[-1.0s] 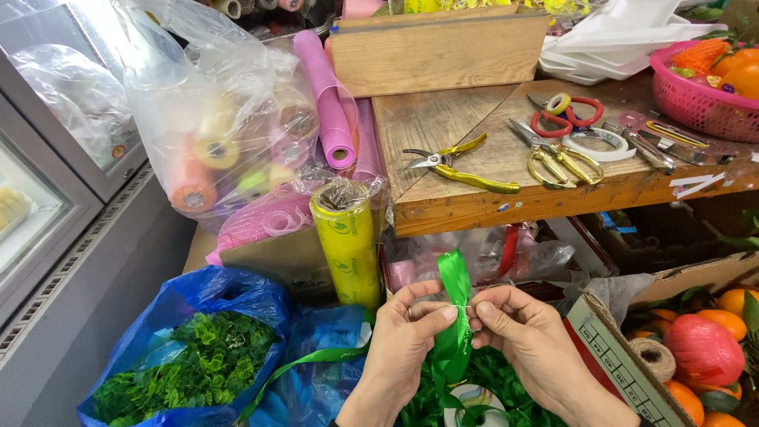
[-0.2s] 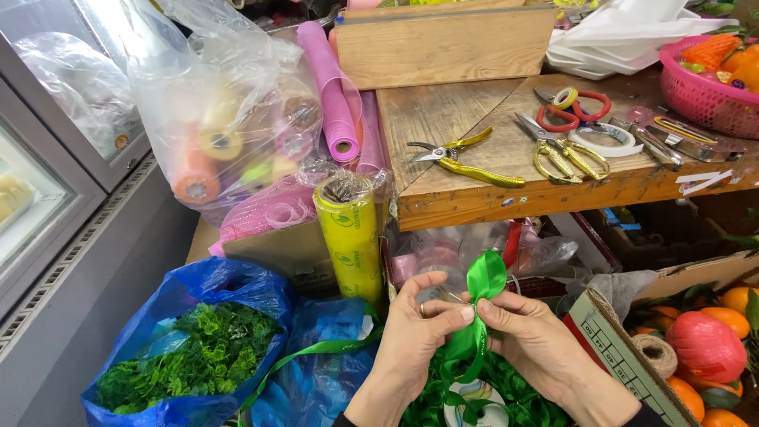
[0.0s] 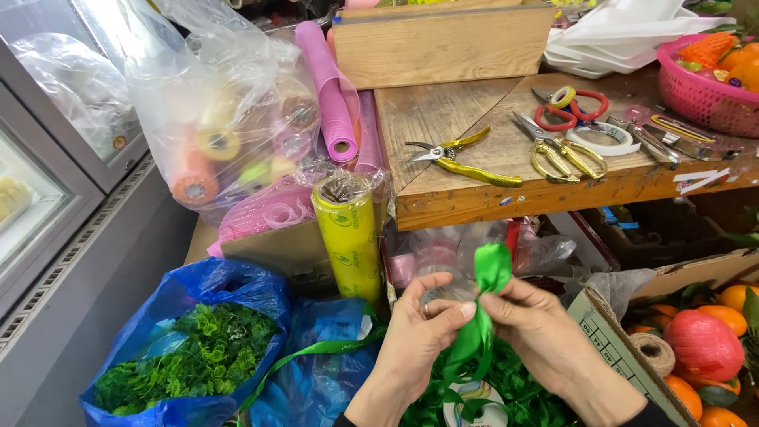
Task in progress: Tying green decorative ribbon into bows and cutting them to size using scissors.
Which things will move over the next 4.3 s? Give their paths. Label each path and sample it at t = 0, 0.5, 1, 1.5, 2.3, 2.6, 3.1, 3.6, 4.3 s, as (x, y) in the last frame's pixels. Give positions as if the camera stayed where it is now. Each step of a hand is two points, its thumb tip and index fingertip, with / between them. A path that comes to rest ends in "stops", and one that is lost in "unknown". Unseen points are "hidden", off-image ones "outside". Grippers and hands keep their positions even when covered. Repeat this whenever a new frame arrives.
green satin ribbon bow: (482, 306) (746, 246) (452, 395) (475, 404) (462, 326) (467, 324) (468, 326) (465, 327) (501, 318)
left hand: (472, 308)/(453, 280) (466, 344)/(460, 360) (402, 298)/(377, 306) (487, 341)/(493, 365) (434, 302)/(419, 296) (445, 322)/(443, 291) (456, 331)/(452, 293) (456, 334)/(470, 301) (458, 338)/(446, 299)
right hand: (487, 297)/(485, 293) (727, 218)/(738, 230) (460, 421)/(439, 393) (458, 405)/(439, 411) (477, 311)/(464, 309) (479, 310)/(465, 307) (478, 311)/(469, 309) (465, 322)/(456, 313) (497, 311)/(486, 309)

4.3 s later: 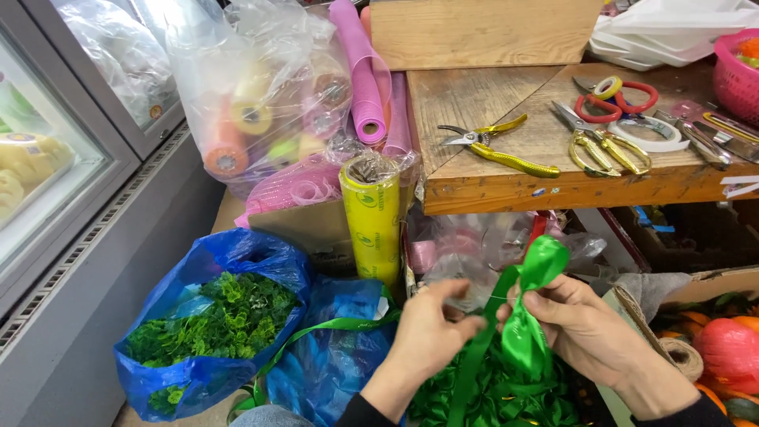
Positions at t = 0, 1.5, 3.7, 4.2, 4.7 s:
green satin ribbon bow: (529, 306) (516, 306) (511, 342) hidden hidden
left hand: (482, 323)/(472, 284) (486, 314)/(489, 284) (467, 319)/(444, 359) unknown
right hand: (526, 298)/(513, 296) (507, 303)/(498, 303) (498, 349)/(491, 368) unknown

